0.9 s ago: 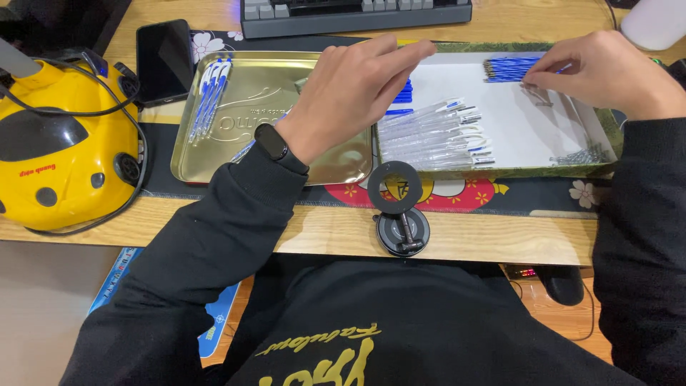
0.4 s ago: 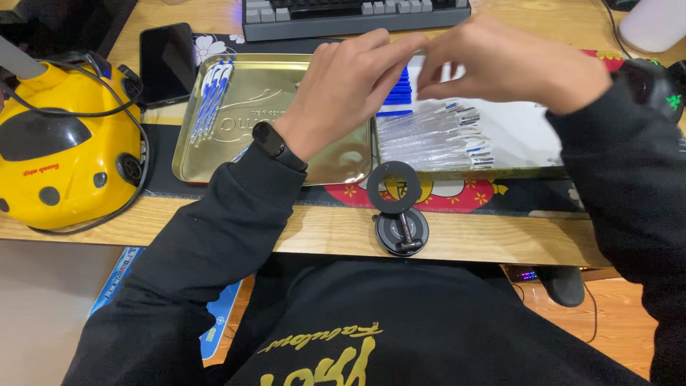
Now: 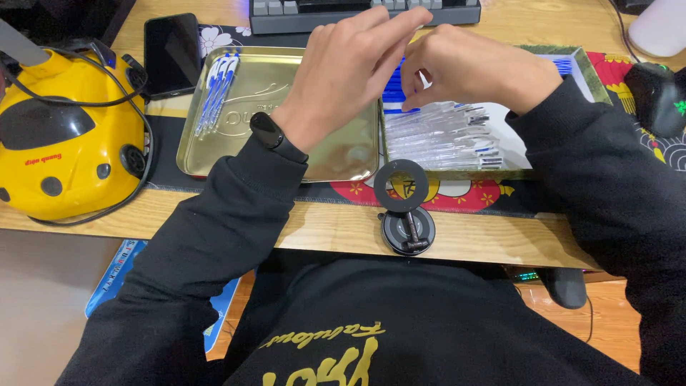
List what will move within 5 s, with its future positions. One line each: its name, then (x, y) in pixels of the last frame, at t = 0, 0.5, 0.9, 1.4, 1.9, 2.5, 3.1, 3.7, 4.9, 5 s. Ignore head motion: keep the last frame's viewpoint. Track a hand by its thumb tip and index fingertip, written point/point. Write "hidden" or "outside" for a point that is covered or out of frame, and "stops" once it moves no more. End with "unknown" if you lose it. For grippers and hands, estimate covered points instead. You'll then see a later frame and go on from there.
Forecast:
blue and white retractable pen: hidden hidden hidden hidden hidden (434, 87) (405, 63) (454, 57) hidden hidden
short blue plastic pen tube: (400, 112) (393, 99) hidden hidden hidden hidden hidden hidden hidden hidden
left hand: (403, 38)/(423, 18) (407, 39)/(424, 24) (399, 41)/(419, 23) (413, 54)/(432, 35) (415, 66)/(434, 49) (430, 96)/(428, 81) (430, 64)/(427, 78) (431, 79)/(462, 33) (448, 116)/(432, 130) (449, 108)/(431, 124)
right hand: (408, 109)/(414, 102) (411, 94)/(405, 94) (430, 86)/(434, 86) (551, 126)/(550, 126) (578, 143)/(564, 148) (442, 76)/(440, 80) (443, 104)/(434, 86) (564, 110)/(548, 112) (446, 89)/(450, 110) (453, 94)/(467, 115)

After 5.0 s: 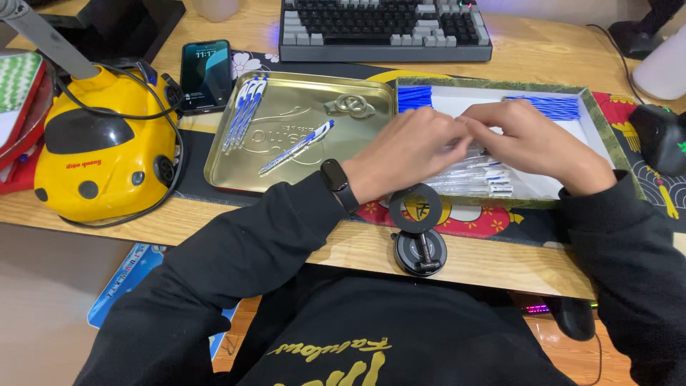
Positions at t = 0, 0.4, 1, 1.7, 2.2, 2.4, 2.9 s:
blue and white retractable pen: (297, 148) (297, 148) (311, 146) (418, 116) (435, 111) (429, 103) (434, 103)
left hand: (464, 140)/(446, 153) (349, 78)/(309, 94) (316, 151)/(309, 144) (422, 125)/(444, 118) (441, 123)/(456, 109) (441, 109)/(452, 99) (436, 106)/(455, 97)
right hand: (467, 127)/(479, 147) (450, 137)/(445, 147) (438, 138)/(424, 154) (450, 119)/(443, 131) (453, 112)/(452, 97) (461, 107)/(454, 103) (454, 125)/(446, 130)

